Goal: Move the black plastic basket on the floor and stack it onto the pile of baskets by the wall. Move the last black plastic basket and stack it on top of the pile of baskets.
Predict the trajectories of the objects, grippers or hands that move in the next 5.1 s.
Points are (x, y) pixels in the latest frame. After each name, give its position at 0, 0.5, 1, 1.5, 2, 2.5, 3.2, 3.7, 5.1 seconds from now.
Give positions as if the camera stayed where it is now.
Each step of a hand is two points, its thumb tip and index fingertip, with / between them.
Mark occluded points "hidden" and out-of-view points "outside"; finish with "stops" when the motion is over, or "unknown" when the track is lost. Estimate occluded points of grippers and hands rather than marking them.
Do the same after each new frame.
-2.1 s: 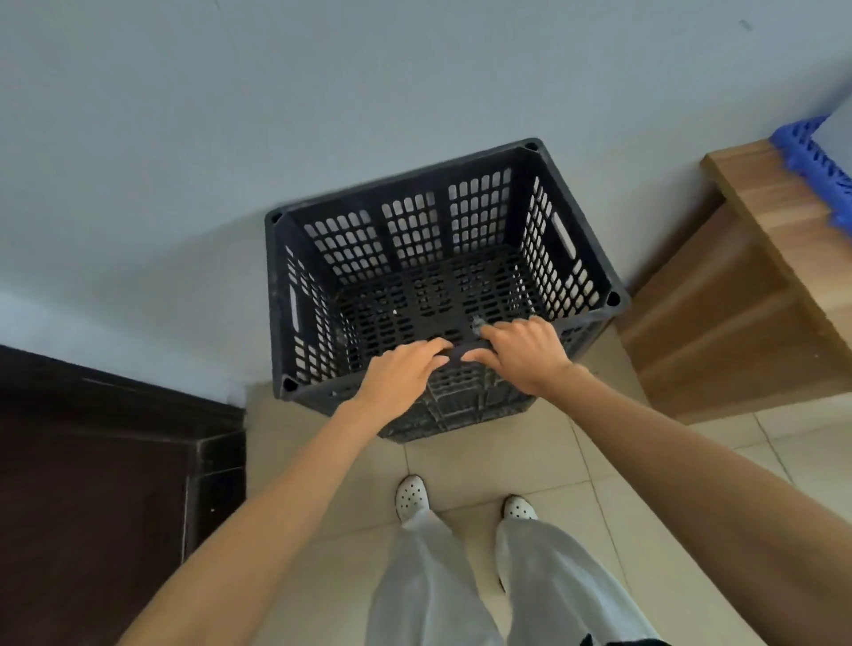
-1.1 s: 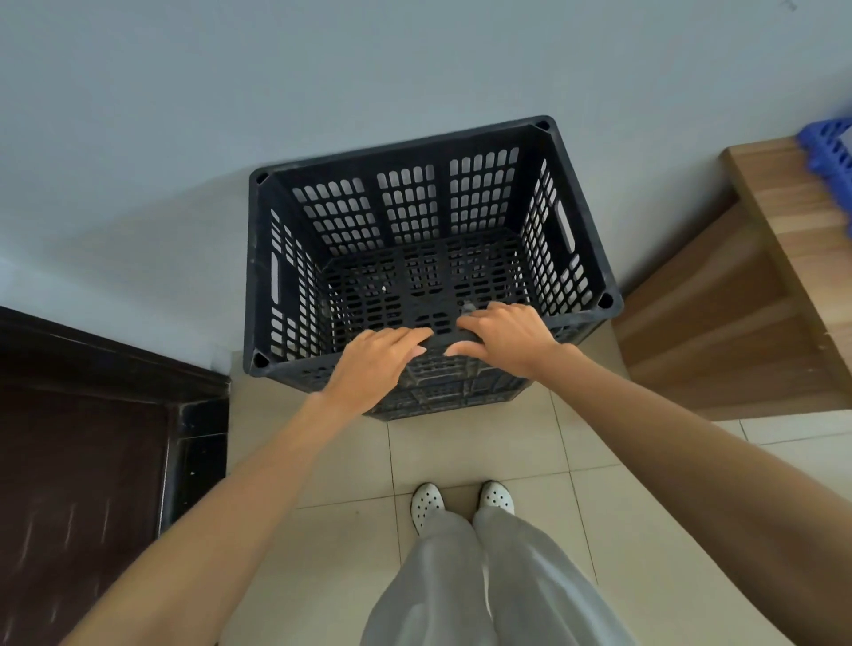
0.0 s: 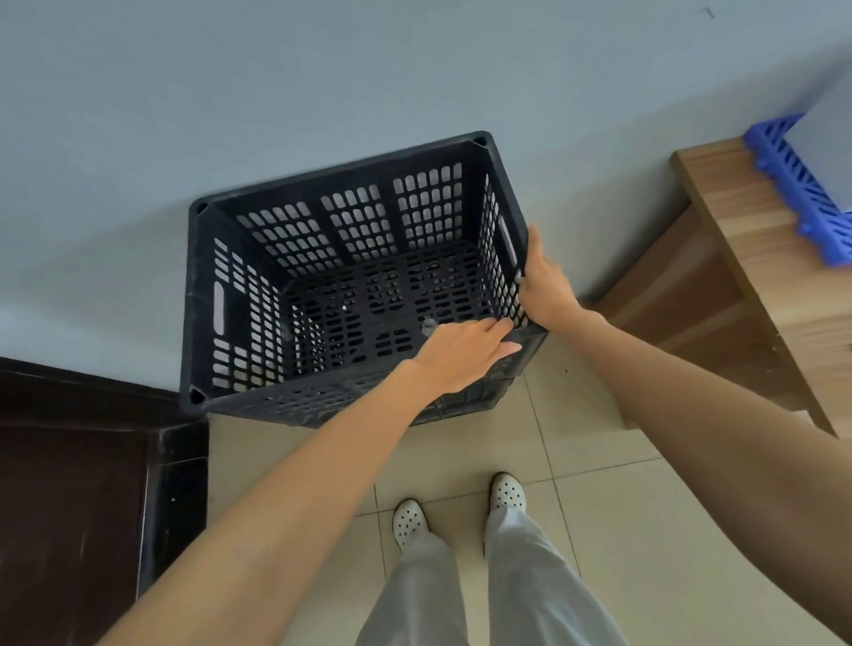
left hand: (513, 343)/(498, 317) (521, 344)/(507, 324) (525, 337)/(513, 324) (324, 234)/(324, 212) (304, 235)/(296, 180) (274, 232)/(266, 181) (234, 285)/(219, 245) (229, 282)/(241, 271) outside
right hand: (527, 285)/(533, 225) (515, 283)/(520, 231) (521, 275)/(532, 221) (398, 224)/(368, 183) (353, 212)/(323, 163) (348, 221)/(321, 165) (287, 263)/(255, 216) (251, 283)/(257, 283) outside

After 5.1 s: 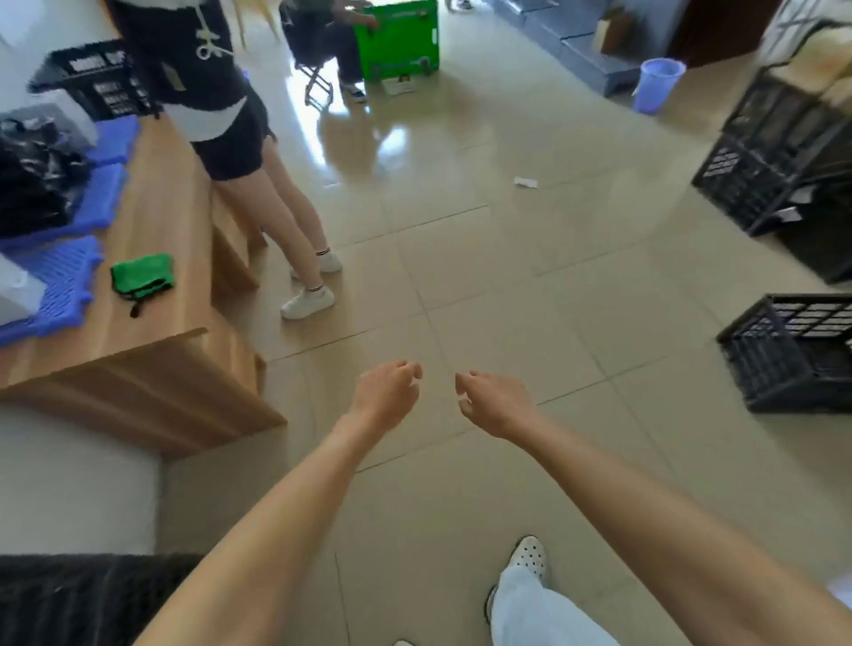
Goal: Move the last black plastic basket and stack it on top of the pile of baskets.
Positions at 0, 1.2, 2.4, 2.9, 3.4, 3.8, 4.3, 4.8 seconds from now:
black plastic basket: (796, 353) (796, 353) (818, 373) (806, 363) (786, 291) (762, 242) (667, 238) (548, 348)
left hand: (413, 379)/(420, 370) outside outside/(833, 295) outside/(833, 285) outside/(830, 189) (835, 129)/(815, 132) (718, 138)/(707, 144) (565, 281)/(569, 292)
right hand: (464, 392)/(462, 386) outside outside outside outside outside (836, 196)/outside (688, 278)/(716, 295)

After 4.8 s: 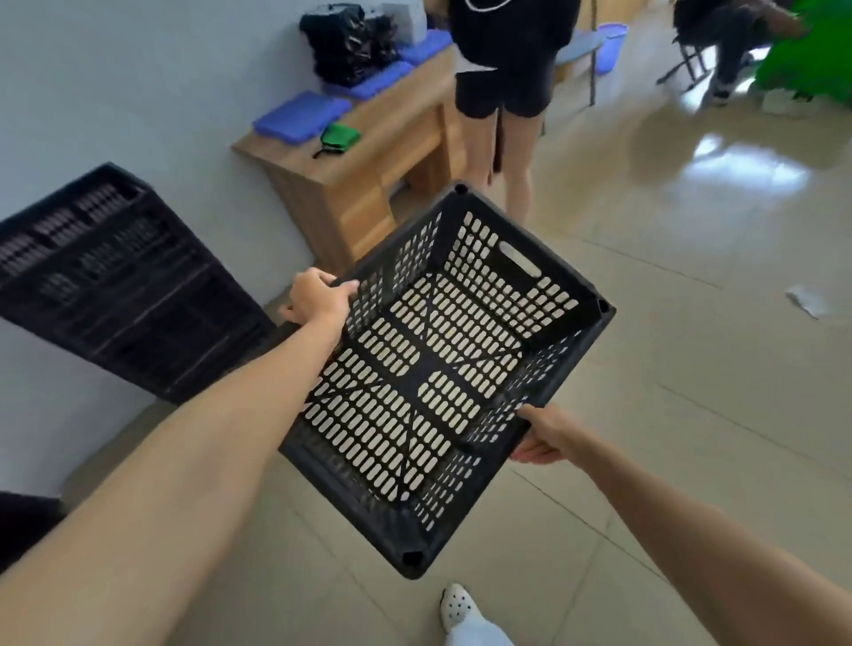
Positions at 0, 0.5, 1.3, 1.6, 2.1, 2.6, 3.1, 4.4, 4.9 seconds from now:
black plastic basket: (433, 373) (144, 308) outside outside outside outside outside outside outside
left hand: (352, 279)/(337, 284) (47, 237)/(28, 248) outside outside outside outside outside outside outside
right hand: (524, 412)/(517, 446) (265, 322)/(265, 348) outside/(1, 207) outside outside outside outside outside outside

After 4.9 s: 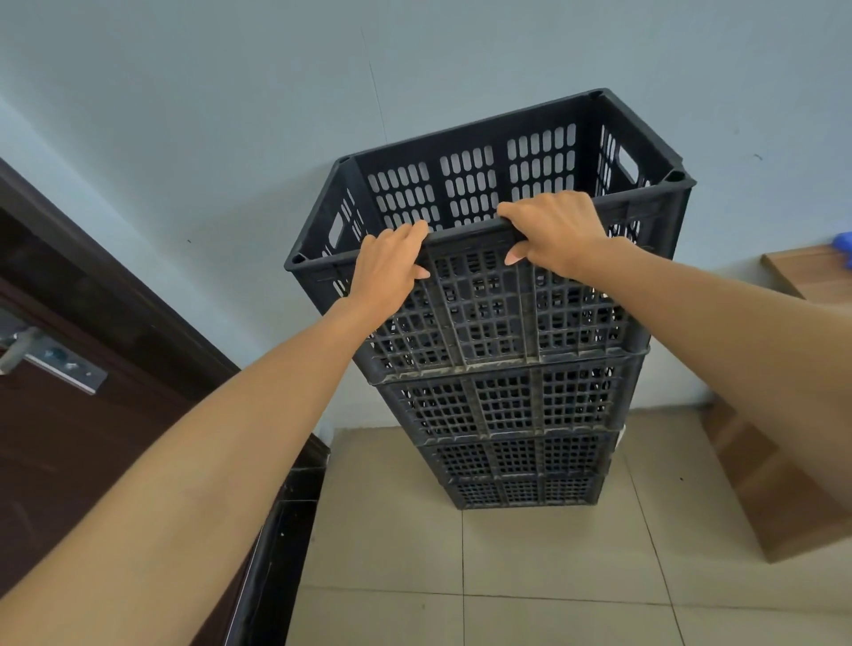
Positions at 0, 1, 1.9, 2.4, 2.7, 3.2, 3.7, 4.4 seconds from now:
black plastic basket: (490, 246) (478, 238) (485, 250) (481, 257) (479, 257) (478, 241) (478, 244) (473, 248)
left hand: (421, 268)/(417, 245) (335, 230)/(336, 199) (398, 171)/(410, 136) (424, 165)/(438, 127) (428, 152)/(443, 122) (578, 122)/(611, 79) (590, 158)/(629, 100) (591, 150)/(625, 98)
right hand: (505, 255)/(519, 226) (282, 272)/(328, 268) (439, 152)/(442, 124) (484, 138)/(462, 118) (486, 135)/(462, 114) (615, 116)/(628, 88) (635, 142)/(645, 122) (630, 128)/(639, 117)

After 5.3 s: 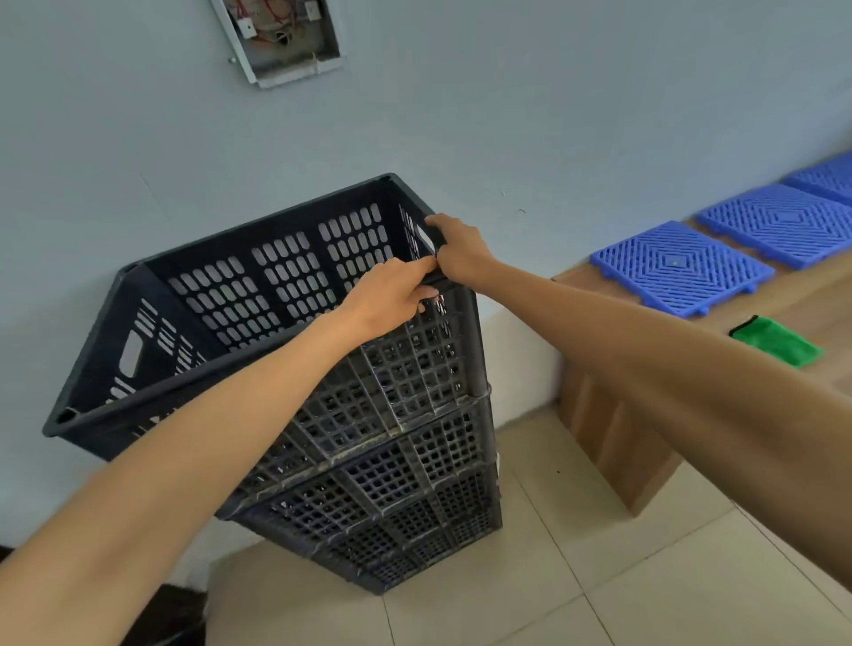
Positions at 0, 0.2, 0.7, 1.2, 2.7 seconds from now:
black plastic basket: (300, 346) (304, 348) (313, 340) (319, 343) (296, 354)
left hand: (430, 288)/(436, 277) (431, 285)/(434, 273) (441, 285)/(444, 272) (389, 305)/(384, 285) (159, 368)/(157, 386)
right hand: (454, 252)/(432, 220) (453, 253)/(431, 219) (461, 253)/(439, 219) (390, 275)/(388, 273) (242, 386)/(231, 335)

